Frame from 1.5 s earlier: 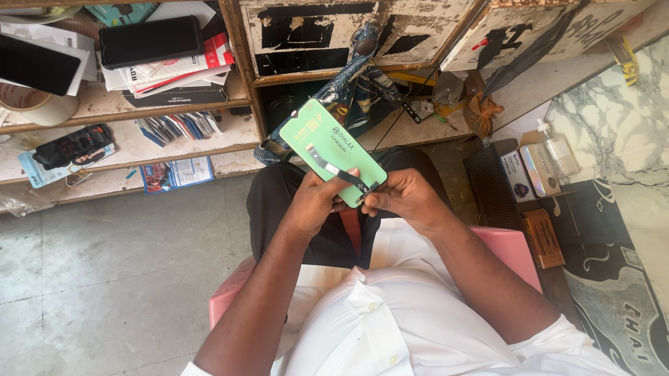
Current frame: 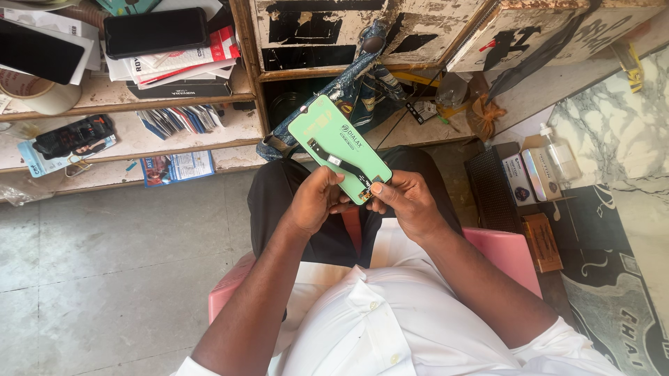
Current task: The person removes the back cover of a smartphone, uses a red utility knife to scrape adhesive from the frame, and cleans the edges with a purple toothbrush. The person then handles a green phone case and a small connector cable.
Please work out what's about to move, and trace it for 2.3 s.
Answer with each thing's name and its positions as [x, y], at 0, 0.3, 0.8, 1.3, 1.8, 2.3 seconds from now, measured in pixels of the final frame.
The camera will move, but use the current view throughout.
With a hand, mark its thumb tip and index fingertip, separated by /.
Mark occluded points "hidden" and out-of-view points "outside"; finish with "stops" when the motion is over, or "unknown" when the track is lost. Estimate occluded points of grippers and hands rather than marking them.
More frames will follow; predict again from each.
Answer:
left hand: [347, 167]/[358, 178] [369, 197]/[374, 186] [366, 196]/[370, 183] [358, 172]/[364, 175] [366, 200]/[368, 181] [361, 189]/[361, 173]
right hand: [376, 187]/[370, 195] [378, 188]/[371, 197] [379, 190]/[370, 197] [378, 192]/[371, 197] [378, 188]/[370, 197] [367, 198]/[363, 195]

